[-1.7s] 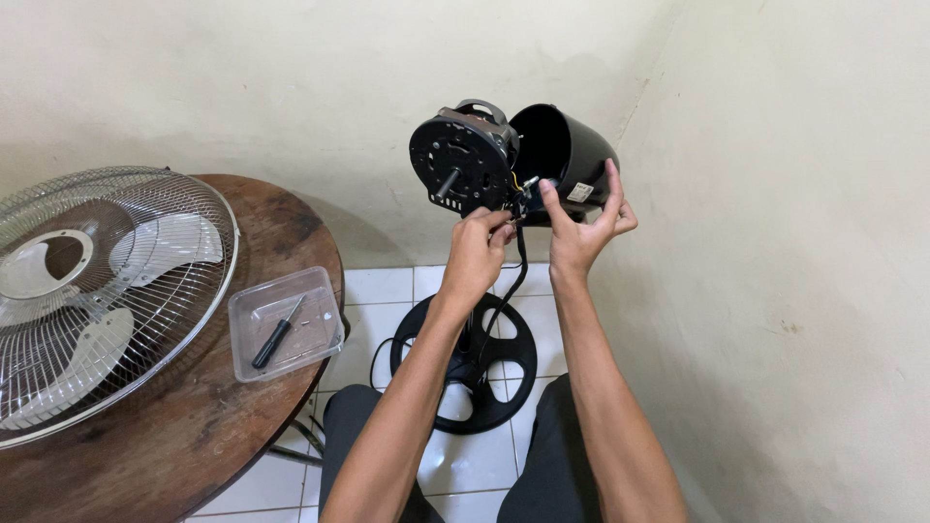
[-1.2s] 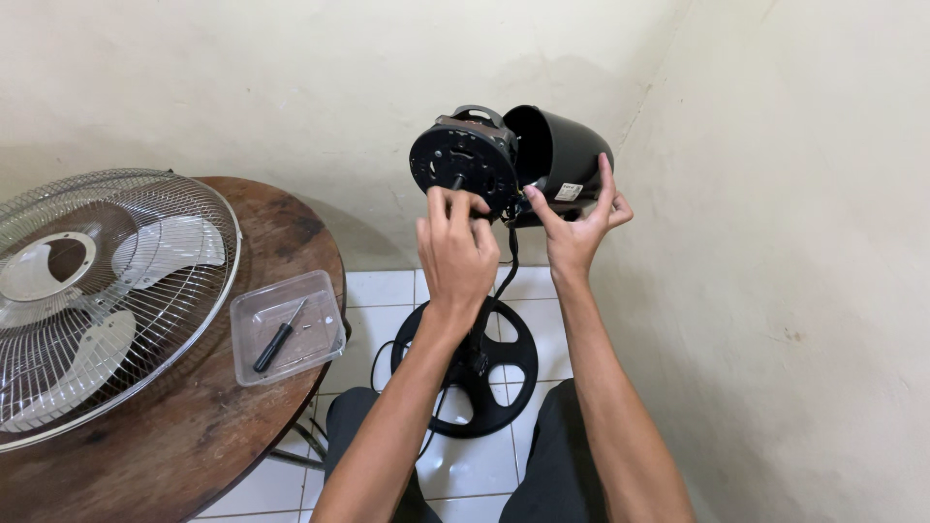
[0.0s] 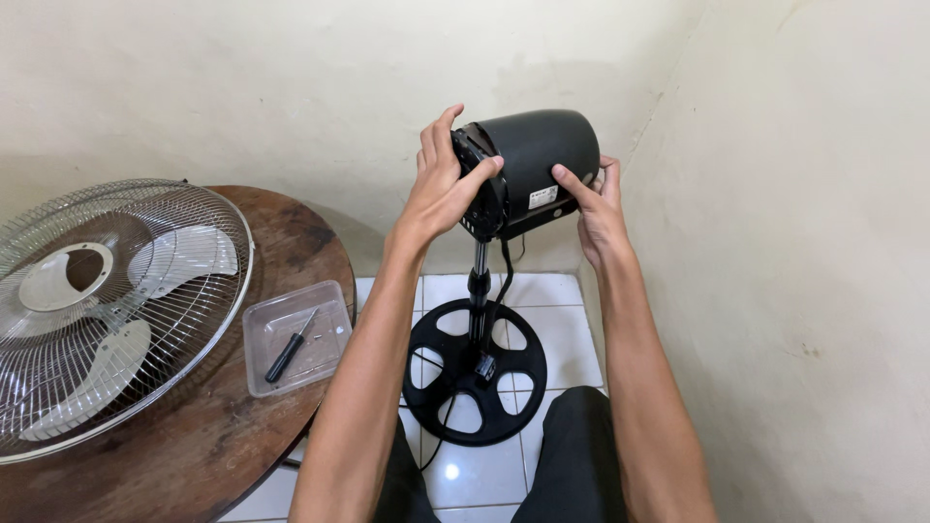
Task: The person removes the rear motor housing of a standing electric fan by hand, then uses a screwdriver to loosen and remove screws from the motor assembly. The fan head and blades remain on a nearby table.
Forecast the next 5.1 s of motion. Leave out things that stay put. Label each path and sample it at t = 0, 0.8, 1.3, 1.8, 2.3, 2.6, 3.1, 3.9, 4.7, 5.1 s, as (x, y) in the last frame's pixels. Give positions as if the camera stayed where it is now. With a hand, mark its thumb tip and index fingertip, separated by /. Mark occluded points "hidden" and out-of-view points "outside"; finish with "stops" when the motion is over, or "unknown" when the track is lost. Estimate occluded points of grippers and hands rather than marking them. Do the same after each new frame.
black rear motor housing: (541, 163) (538, 169) (530, 166) (519, 162) (516, 165) (518, 165) (508, 157) (515, 164) (507, 161) (507, 156)
fan motor with black front plate and shaft: (478, 180) (479, 184) (474, 187) (470, 188) (464, 188) (468, 188) (454, 171) (457, 168) (457, 154) (457, 156)
left hand: (500, 163)/(455, 102) (503, 168)/(450, 99) (500, 167)/(447, 100) (508, 168)/(457, 106) (499, 154)/(458, 110) (501, 162)/(457, 115) (480, 142)/(432, 101) (475, 216)/(451, 168) (471, 211)/(454, 181) (480, 212)/(452, 177)
right hand: (559, 171)/(585, 153) (559, 178)/(574, 145) (551, 182)/(576, 144) (543, 177)/(563, 145) (506, 211)/(562, 150) (505, 209)/(565, 149) (471, 218)/(544, 123) (471, 210)/(452, 134) (463, 213)/(451, 137) (466, 202)/(456, 145)

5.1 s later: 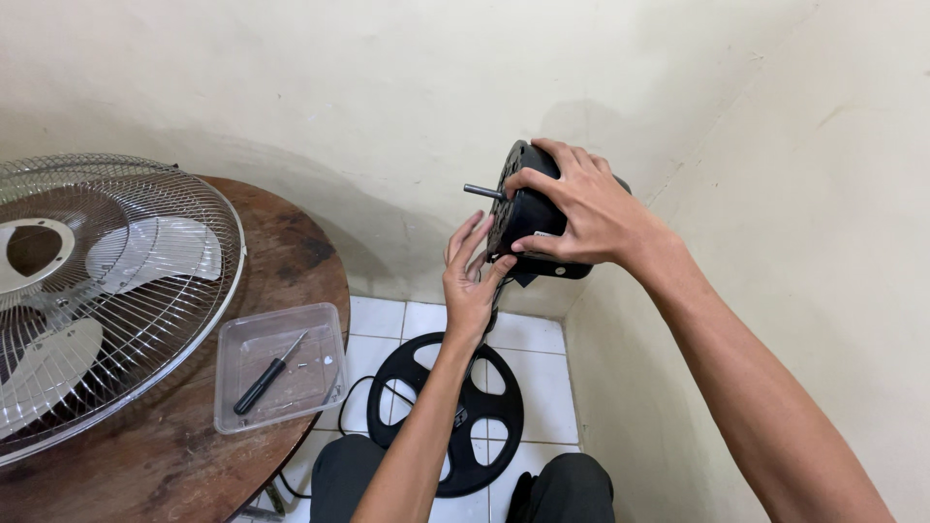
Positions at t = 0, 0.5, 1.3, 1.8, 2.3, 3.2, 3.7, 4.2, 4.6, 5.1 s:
left hand: (514, 259)/(491, 219) (515, 256)/(487, 214) (509, 251)/(493, 221) (514, 257)/(493, 221) (517, 250)/(502, 218) (522, 268)/(484, 228) (518, 270)/(491, 236) (519, 270)/(491, 241) (531, 281)/(447, 204) (536, 279)/(470, 184)
right hand: (513, 250)/(511, 191) (519, 256)/(505, 222) (509, 250)/(504, 222) (519, 258)/(491, 210) (517, 244)/(511, 209) (514, 259)/(506, 205) (525, 266)/(515, 207) (524, 266)/(524, 217) (542, 273)/(537, 234) (549, 279)/(523, 214)

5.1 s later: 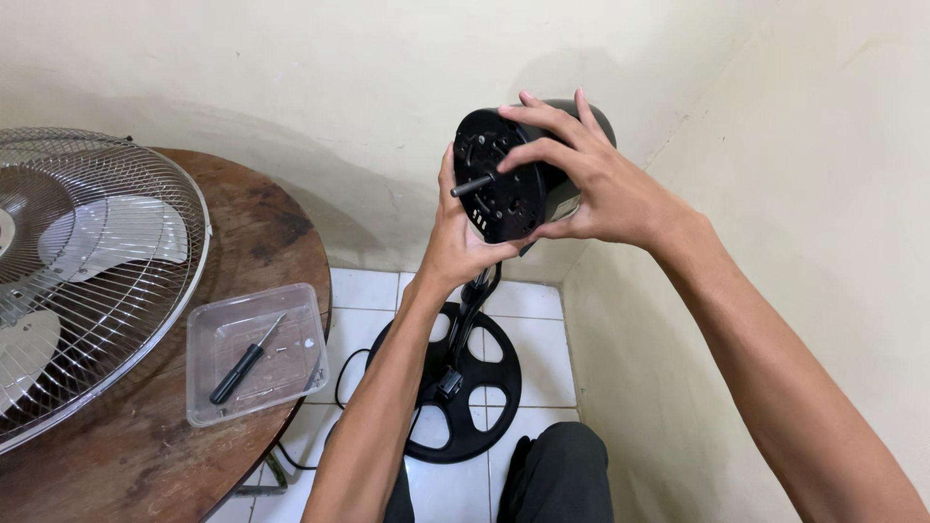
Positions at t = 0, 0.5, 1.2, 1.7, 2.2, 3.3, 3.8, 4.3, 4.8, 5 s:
black rear motor housing: (558, 157) (536, 133) (514, 127) stops
fan motor with black front plate and shaft: (498, 176) (490, 174) (509, 190) (511, 193) (511, 192) (502, 189) (499, 182) stops
left hand: (529, 243)/(452, 140) (548, 243)/(494, 159) (493, 172)/(474, 129) (489, 174)/(477, 140) (497, 177)/(477, 133) (479, 173)/(461, 148) (474, 163)/(458, 142) (466, 160)/(460, 146) stops
right hand: (541, 244)/(510, 173) (542, 231)/(585, 144) (555, 206)/(583, 160) (548, 186)/(573, 127) (554, 179)/(570, 134) (551, 182)/(565, 154) (552, 182)/(572, 160) (556, 201)/(552, 207) (557, 191)/(549, 201) (558, 197)/(567, 189)

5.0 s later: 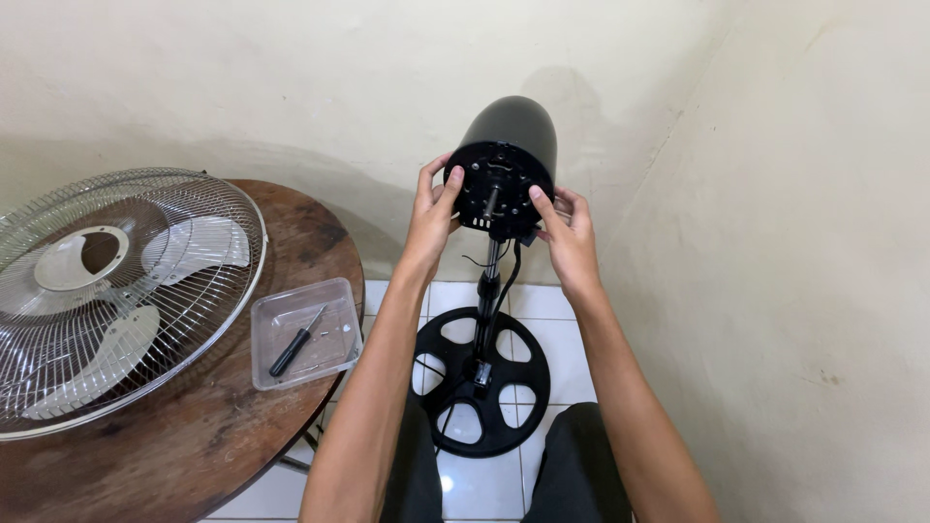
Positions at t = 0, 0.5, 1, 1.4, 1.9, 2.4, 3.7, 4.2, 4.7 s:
black rear motor housing: (511, 132) (505, 132) (494, 131) (492, 134) (492, 131) (490, 139) stops
fan motor with black front plate and shaft: (497, 186) (498, 188) (499, 187) (497, 192) (496, 191) (488, 198) (480, 196) stops
black-handled screwdriver: (298, 343) (298, 343) (298, 343) (298, 343) (298, 343) (298, 343) (285, 325) (257, 299) (269, 302)
clear plastic container: (305, 333) (305, 333) (305, 333) (305, 333) (305, 333) (305, 333) (304, 323) (305, 315) (309, 309)
left hand: (455, 169)/(453, 157) (473, 201)/(454, 162) (458, 211)/(467, 204) (444, 209)/(459, 207) (446, 207)/(458, 207) (442, 215)/(461, 215) (307, 339)/(300, 315) (289, 309)/(282, 285) (301, 314)/(302, 297)
right hand: (538, 190)/(554, 185) (535, 190)/(554, 151) (537, 191)/(526, 116) (500, 167)/(493, 138) (502, 167)/(497, 140) (492, 173)/(487, 129) (344, 315)/(327, 304) (340, 299)/(333, 296) (347, 296)/(334, 289)

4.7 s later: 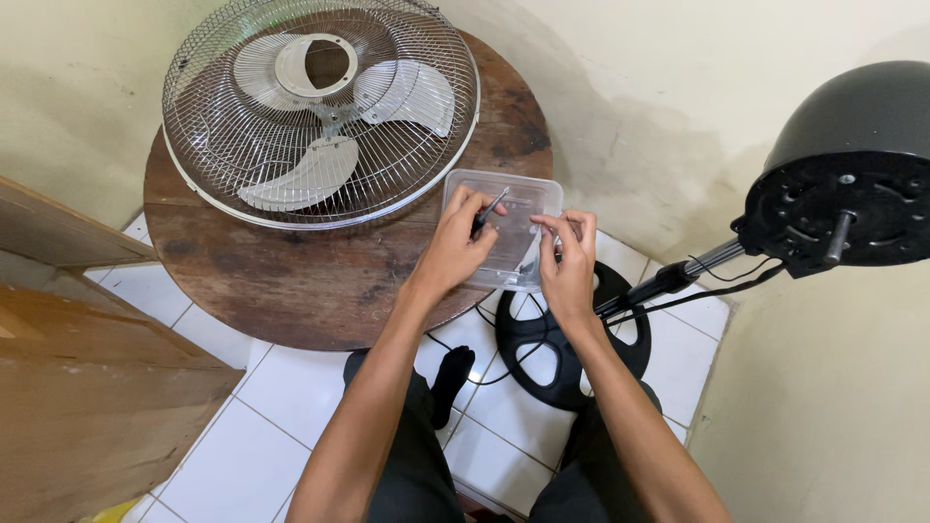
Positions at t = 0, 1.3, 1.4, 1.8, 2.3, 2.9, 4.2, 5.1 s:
black-handled screwdriver: (485, 214) (500, 241) (502, 239) (506, 246) (500, 221) (490, 184) (147, 222) (730, 293)
small metal screw: hidden hidden hidden hidden hidden (509, 199) (310, 144) (700, 218)
left hand: (490, 230)/(499, 211) (494, 254)/(495, 245) (502, 248)/(495, 238) (498, 257)/(492, 248) (497, 239)/(500, 229) (509, 203)/(506, 185) (300, 163)/(292, 146) (693, 226)/(686, 209)
right hand: (545, 232)/(535, 219) (548, 223)/(547, 202) (547, 223)/(546, 202) (552, 224)/(551, 198) (529, 224)/(543, 195) (516, 212)/(519, 196) (324, 149)/(319, 123) (722, 238)/(693, 224)

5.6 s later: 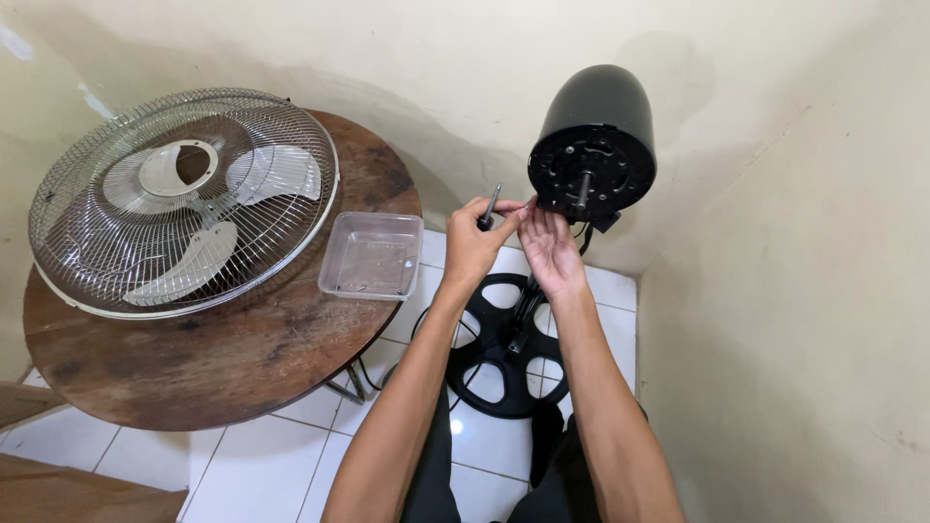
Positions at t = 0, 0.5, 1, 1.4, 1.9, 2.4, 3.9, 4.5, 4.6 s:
black-handled screwdriver: (490, 211) (492, 213) (502, 215) (499, 206) (503, 204) (504, 207) (515, 234) stops
left hand: (521, 215)/(516, 204) (522, 214)/(518, 199) (528, 215)/(526, 201) (529, 209)/(523, 203) (530, 211)/(523, 207) (532, 217)/(521, 204) (522, 240)/(523, 212) stops
right hand: (558, 207)/(543, 197) (546, 201)/(536, 195) stops

